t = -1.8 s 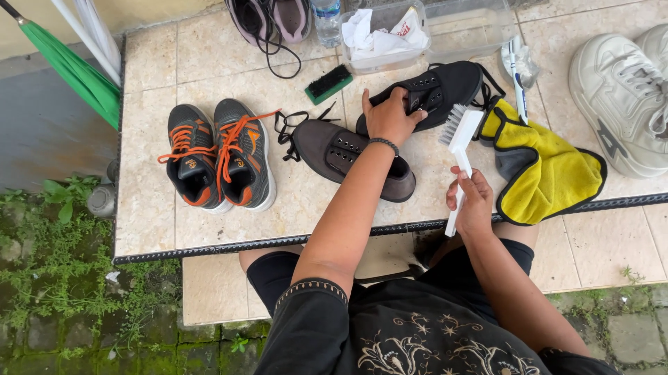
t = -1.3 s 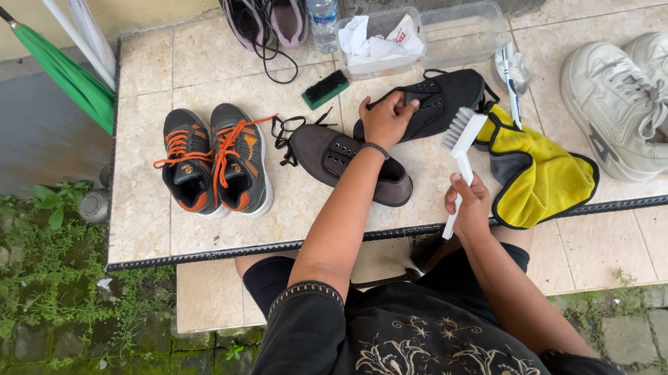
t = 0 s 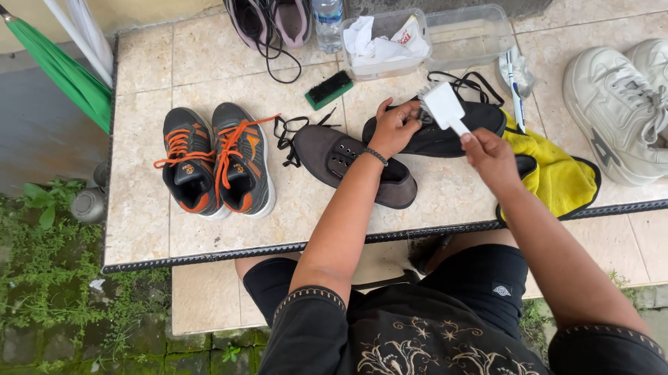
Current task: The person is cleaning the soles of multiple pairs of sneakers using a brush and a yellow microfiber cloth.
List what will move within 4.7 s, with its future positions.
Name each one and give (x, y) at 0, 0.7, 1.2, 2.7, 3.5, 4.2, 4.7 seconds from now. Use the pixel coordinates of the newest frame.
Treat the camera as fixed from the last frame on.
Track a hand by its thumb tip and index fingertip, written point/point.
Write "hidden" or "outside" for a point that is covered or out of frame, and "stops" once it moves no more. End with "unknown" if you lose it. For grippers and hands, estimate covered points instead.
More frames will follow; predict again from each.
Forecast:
white long-handled brush: (452, 118) (491, 119) (501, 125) (491, 150) (452, 56) (448, 60) (448, 60)
yellow and grey microfiber cloth: (550, 175) (550, 175) (550, 175) (550, 175) (550, 175) (550, 175) (581, 196)
left hand: (420, 119)/(418, 122) (414, 121)/(431, 107) (414, 118)/(427, 105) (424, 120)/(422, 106) (423, 121)/(424, 111) (425, 121)/(418, 110) (395, 193)/(394, 179)
right hand: (466, 137)/(462, 149) (505, 133)/(510, 155) (508, 142)/(504, 156) (492, 164)/(488, 159) (456, 53)/(451, 62) (530, 81)/(529, 77) (509, 167)/(519, 166)

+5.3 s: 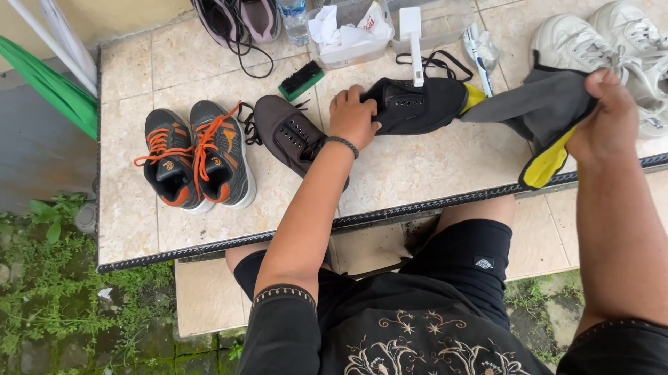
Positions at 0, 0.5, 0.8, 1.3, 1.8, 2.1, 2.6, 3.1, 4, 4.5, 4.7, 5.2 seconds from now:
black canvas shoe without laces: (409, 106) (418, 127) (407, 162) hidden hidden hidden hidden hidden hidden hidden hidden hidden
yellow and grey microfiber cloth: (543, 117) (499, 85) (414, 126) (406, 158) (410, 162) (418, 168) (410, 173) (411, 183) (421, 171) (422, 173) (420, 173) (413, 181)
left hand: (378, 123)/(373, 117) (425, 169)/(420, 159) (370, 138)/(405, 133) (395, 165)/(385, 142) (412, 136)/(411, 122) (422, 134)/(405, 107) (413, 133)/(401, 105) (404, 130)/(390, 108) (403, 130)/(392, 118) (407, 131)/(396, 118) (405, 130)/(397, 120) (402, 126)/(396, 112)
right hand: (589, 83)/(597, 88) (612, 36)/(610, 47) (459, 131)/(451, 130) (426, 106)/(440, 82) (429, 102)/(434, 84) (412, 111)/(416, 80) (414, 103)/(430, 81) (406, 94)/(428, 84) (402, 64)/(410, 69) (417, 105)/(431, 77) (419, 84)/(430, 80) (413, 129)/(413, 110)

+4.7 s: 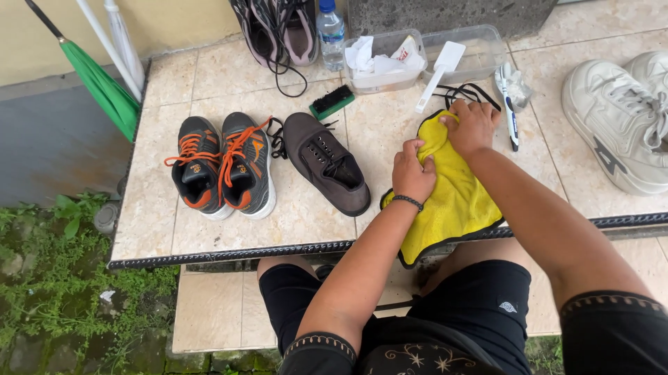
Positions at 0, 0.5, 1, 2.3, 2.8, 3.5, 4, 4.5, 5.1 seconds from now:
left hand: (428, 158)/(421, 147) (425, 154)/(420, 140) (423, 155)/(414, 135) (421, 155)/(413, 136) (420, 156)/(413, 136) (419, 154)/(416, 137) stops
right hand: (443, 118)/(454, 114) (435, 158)/(436, 141) (423, 138)/(429, 122) (417, 124)/(429, 101) (429, 143)/(432, 117) (444, 156)/(448, 127) (437, 174)/(434, 153) (425, 146)/(424, 124) (424, 132)/(430, 106)

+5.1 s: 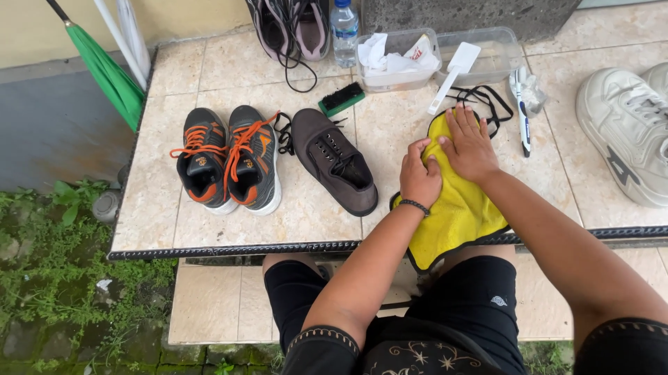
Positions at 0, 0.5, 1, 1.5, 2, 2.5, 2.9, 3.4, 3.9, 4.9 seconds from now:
yellow and grey microfiber cloth: (453, 196) (453, 193) (452, 185) (442, 183) (440, 180) stops
left hand: (430, 158)/(427, 143) (433, 158)/(430, 144) (455, 188)/(460, 170) (442, 170)/(428, 142) (426, 168)/(412, 146) (429, 176)/(419, 148) (435, 187)/(414, 154) (437, 177)/(415, 160) (429, 173)/(419, 166) (426, 178)/(420, 172)
right hand: (440, 138)/(447, 111) (461, 163)/(466, 134) (464, 156)/(468, 127) (452, 174)/(466, 145) (447, 177)/(472, 147) (456, 173)/(452, 148) (438, 187)/(450, 151) (449, 173)/(458, 153) (458, 169)/(462, 156) (436, 161)/(451, 154)

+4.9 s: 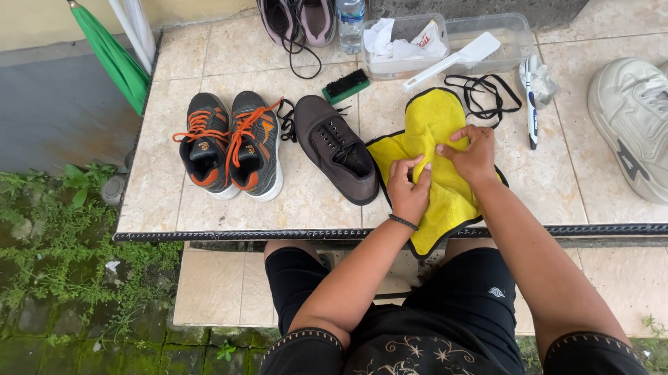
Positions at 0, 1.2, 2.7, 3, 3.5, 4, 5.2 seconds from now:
left hand: (427, 165)/(420, 159) (427, 163)/(421, 143) (433, 166)/(424, 148) (472, 219)/(459, 173) (431, 180)/(441, 188) (419, 172)/(428, 173) (429, 170)/(428, 141)
right hand: (438, 149)/(454, 141) (435, 151)/(427, 135) (450, 155)/(449, 127) (449, 152)/(452, 127) (444, 210)/(443, 180) (461, 190)/(444, 191) (454, 181)/(458, 154)

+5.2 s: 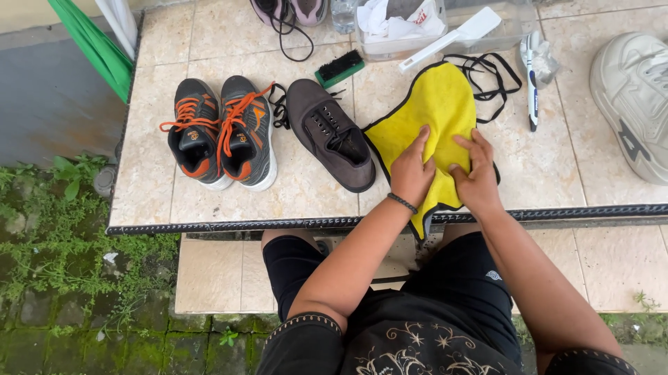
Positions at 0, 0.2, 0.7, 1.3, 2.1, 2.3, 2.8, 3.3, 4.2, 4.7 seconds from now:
yellow and grey microfiber cloth: (435, 144) (435, 144) (433, 147) (435, 146) (438, 146) (457, 141) (463, 145) (469, 148) (448, 105) (598, 105)
left hand: (427, 155)/(426, 125) (436, 146)/(421, 121) (443, 125)/(416, 118) (423, 129)/(420, 127) (413, 139)/(416, 137) (471, 143)/(474, 140) (427, 143)/(425, 131) (451, 122)/(457, 113) (390, 31)/(424, 36) (420, 77)/(424, 53)
right hand: (453, 166)/(457, 138) (439, 158)/(468, 123) (443, 135)/(460, 111) (455, 117)/(464, 107) (454, 116)/(458, 115) (479, 104)/(463, 109) (493, 101)/(500, 92) (526, 104)/(507, 106) (512, 126)/(564, 60) (646, 83)/(627, 59)

